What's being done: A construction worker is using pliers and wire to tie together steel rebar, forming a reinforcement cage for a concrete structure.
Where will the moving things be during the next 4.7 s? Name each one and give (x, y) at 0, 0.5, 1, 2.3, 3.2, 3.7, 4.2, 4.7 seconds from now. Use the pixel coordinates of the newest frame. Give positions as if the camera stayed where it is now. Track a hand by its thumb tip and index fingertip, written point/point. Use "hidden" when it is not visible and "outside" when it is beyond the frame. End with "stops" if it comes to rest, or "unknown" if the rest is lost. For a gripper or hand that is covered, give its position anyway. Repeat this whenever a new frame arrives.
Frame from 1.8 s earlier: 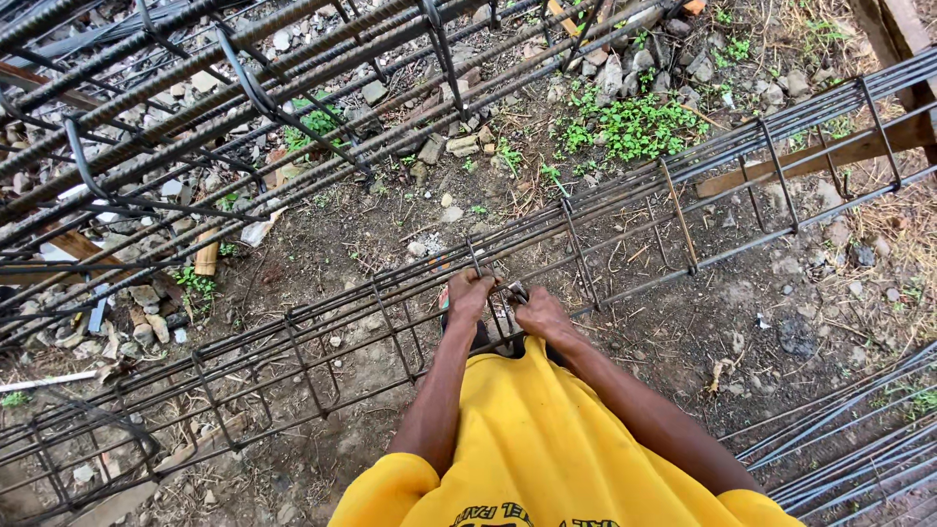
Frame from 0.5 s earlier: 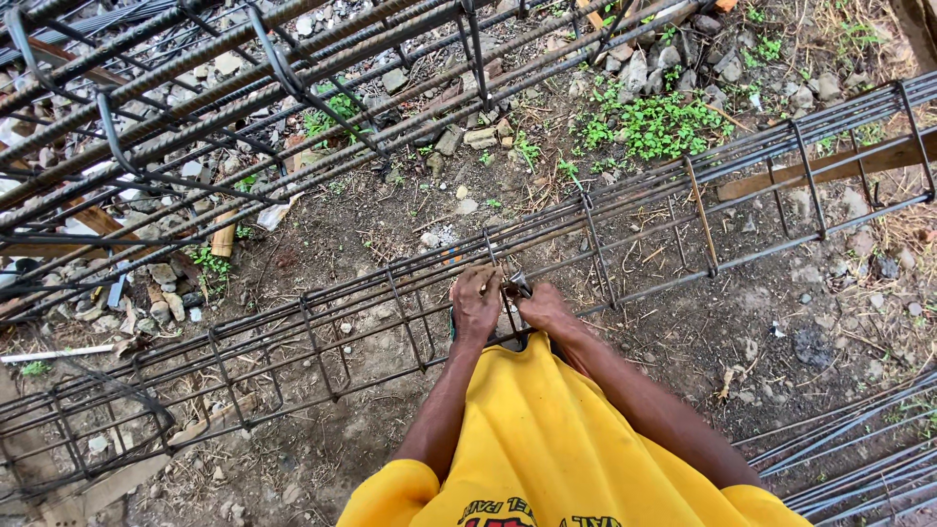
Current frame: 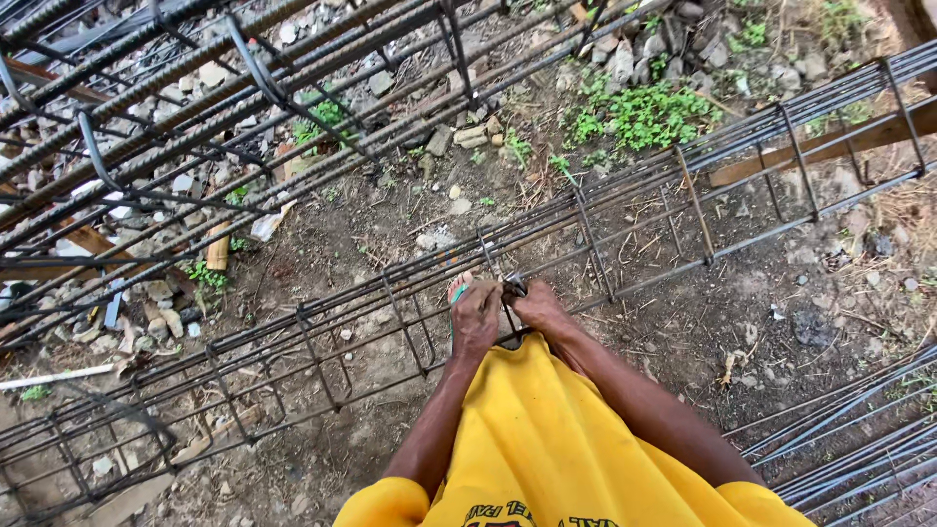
red-handled pliers: (518, 288) (519, 283) (519, 283) (517, 285) (548, 309) (545, 327) (505, 251) (517, 303)
left hand: (500, 290)/(502, 290) (486, 311)/(499, 311) (498, 303)/(487, 287) (478, 285)/(478, 277) (493, 292)/(483, 274) (489, 311)/(476, 273) (488, 306)/(467, 273) (491, 299)/(467, 265)
right hand: (515, 306)/(514, 310) (505, 299)/(505, 293) (509, 291)/(519, 289) (511, 301)/(517, 307) (507, 297)/(515, 289) (513, 312)/(510, 308) (498, 274)/(509, 276) (512, 321)/(520, 322)

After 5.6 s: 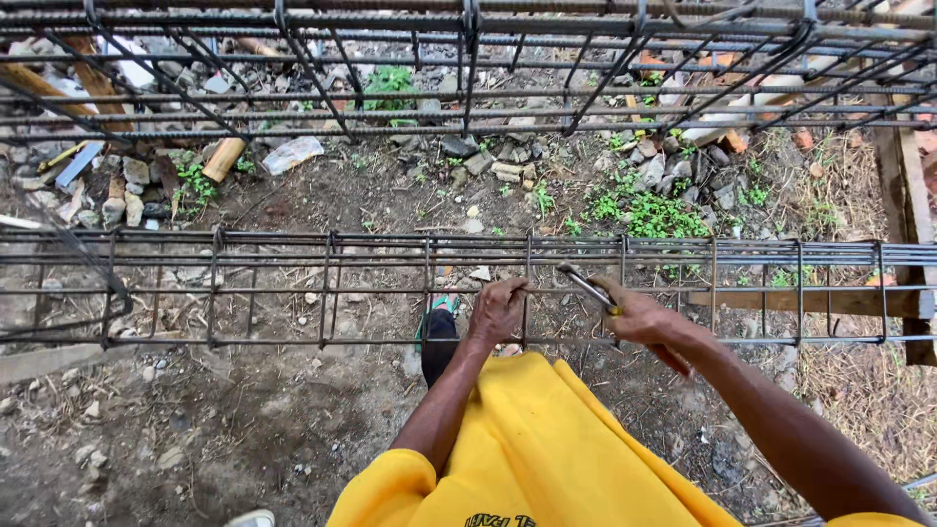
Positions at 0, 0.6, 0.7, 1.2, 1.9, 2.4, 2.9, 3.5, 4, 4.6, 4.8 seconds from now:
red-handled pliers: (615, 309) (590, 280) (585, 278) (583, 281) (586, 324) (594, 308) (596, 302) (600, 294) (603, 300) (607, 341) (595, 348)
left hand: (526, 288)/(527, 283) (519, 276)/(520, 282) (521, 275)/(521, 283) (527, 273)/(526, 278) (568, 307)/(567, 303) (566, 305)/(582, 291) (576, 305)/(583, 293) (585, 299)/(601, 276) (599, 298)/(591, 298) (614, 363)/(595, 336) (574, 350)/(564, 352)
right hand: (602, 320)/(590, 286) (607, 293)/(595, 288) (601, 293)/(588, 283) (596, 291)/(594, 286) (591, 343)/(603, 329) (613, 328)/(619, 332) (620, 313)/(612, 288) (620, 333)/(608, 266) (623, 314)/(630, 300) (623, 355)/(624, 339) (621, 355)/(621, 340)

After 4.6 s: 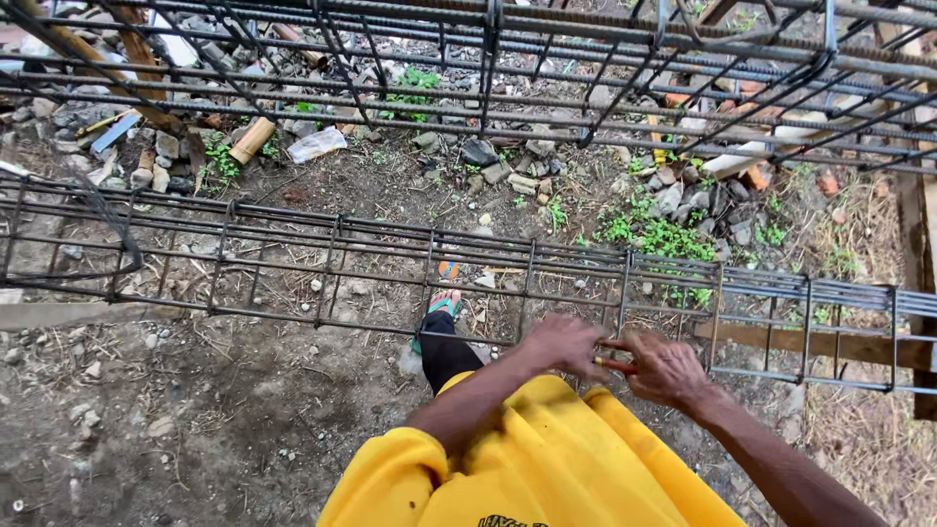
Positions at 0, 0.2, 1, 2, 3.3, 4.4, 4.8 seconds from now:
red-handled pliers: (608, 354) (594, 360) (580, 377) (621, 347) (603, 349) (654, 398) (637, 380)
thin tie wire: hidden hidden (534, 340) (594, 317) (582, 314) (602, 347) (606, 333)
left hand: (612, 376)/(595, 348) (573, 360)/(563, 361) (572, 319)/(557, 341) (595, 298)/(599, 305) (578, 305)/(586, 308) (584, 299)/(595, 296) (604, 305)/(611, 302)
right hand: (622, 369)/(624, 354) (620, 370)/(622, 355) (565, 400)/(574, 373) (611, 374)/(596, 338) (591, 351)/(589, 361) (619, 371)/(616, 377) (633, 384)/(622, 381)

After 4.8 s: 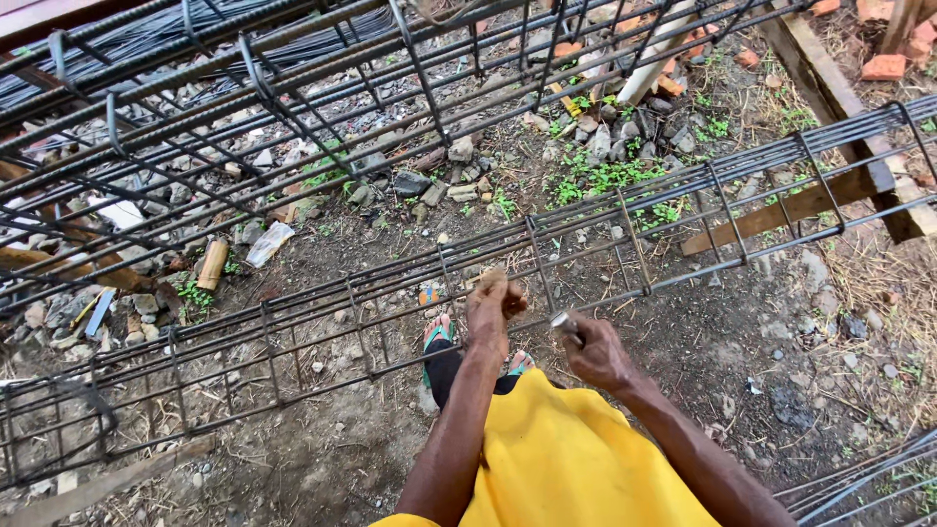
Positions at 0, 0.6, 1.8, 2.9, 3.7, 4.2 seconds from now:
red-handled pliers: (571, 331) (606, 311) (572, 293) (574, 314) (571, 302) (583, 295)
thin tie wire: (517, 303) (521, 268) (532, 268) (537, 263) (548, 261) (553, 264)
left hand: (503, 279)/(509, 273) (515, 264)/(520, 272) (523, 255)/(529, 262) (534, 253)/(538, 257) (549, 256)/(544, 251) (549, 262)/(536, 267)
right hand: (568, 337)/(558, 339) (600, 322)/(597, 315) (559, 287)/(556, 290) (553, 287)/(554, 290) (550, 269)/(555, 268) (559, 266)/(565, 266)

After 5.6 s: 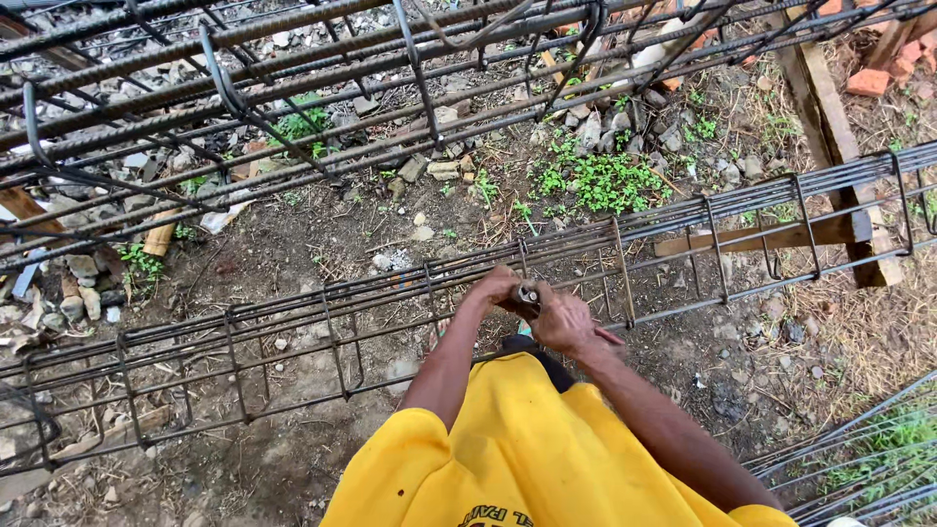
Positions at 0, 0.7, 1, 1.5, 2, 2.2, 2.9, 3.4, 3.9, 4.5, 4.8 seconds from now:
red-handled pliers: (556, 310) (543, 300) (576, 316) (574, 295) (556, 286) (520, 272) (608, 356) (603, 331) (601, 317) (596, 329) (596, 331)
thin tie wire: (515, 297) (524, 295) (525, 293) (526, 291) (527, 291) (524, 291) (538, 309) (528, 306) (532, 308) stops
left hand: (519, 283)/(519, 294) (528, 300)/(526, 305) (527, 303)/(531, 308) (523, 305)/(527, 302) (523, 303)/(529, 295) (524, 305)/(531, 301) (543, 315)/(528, 321) (532, 325)/(530, 335) (534, 326)/(539, 336) stops
right hand: (533, 312)/(539, 300) (530, 305)/(538, 301) (533, 298)/(544, 303) (533, 282)/(541, 284) (555, 303)/(563, 303) (519, 292)/(523, 283) (577, 347)/(578, 337) (552, 319)/(575, 325) (562, 316)/(572, 321) (562, 323)/(563, 334) (563, 328)/(565, 335)

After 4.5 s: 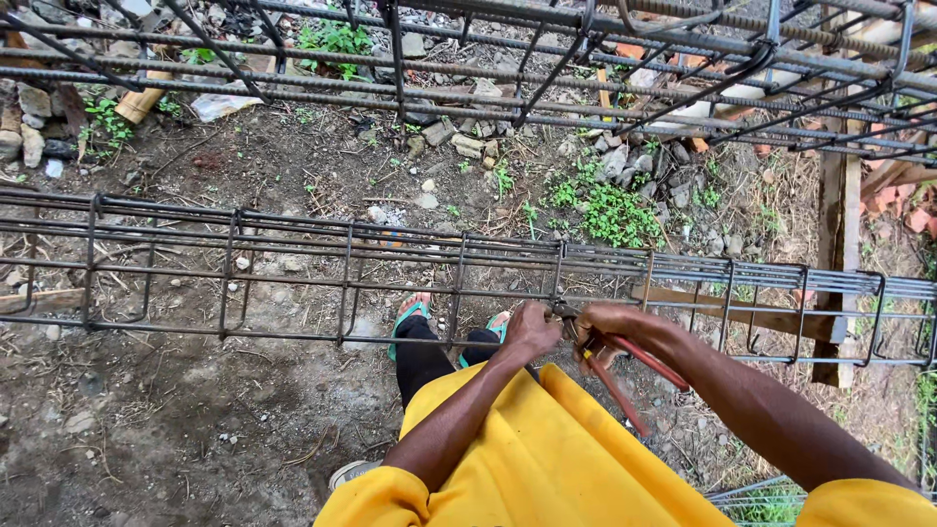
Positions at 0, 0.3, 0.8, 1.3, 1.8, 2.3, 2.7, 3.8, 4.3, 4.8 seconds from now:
red-handled pliers: (611, 351) (611, 353) (616, 356) (617, 343) (622, 346) (634, 337) (627, 353) (598, 361) (608, 450) (592, 480)
left hand: (550, 327)/(555, 331) (553, 333)/(558, 338) (567, 331)/(570, 338) (554, 356)/(573, 301) (604, 340)/(609, 331) (615, 351)/(628, 333) (625, 349)/(624, 340) (613, 375)/(601, 366) (592, 449)/(593, 440) (566, 441)/(596, 444)
right hand: (581, 336)/(574, 346) (581, 341)/(577, 347) (593, 340)/(590, 350) (604, 352)/(611, 356) (619, 378)/(630, 354) (650, 362)/(656, 336) (631, 377)/(625, 378) (588, 393)/(585, 401) (590, 470)/(614, 487) (581, 516)/(579, 515)

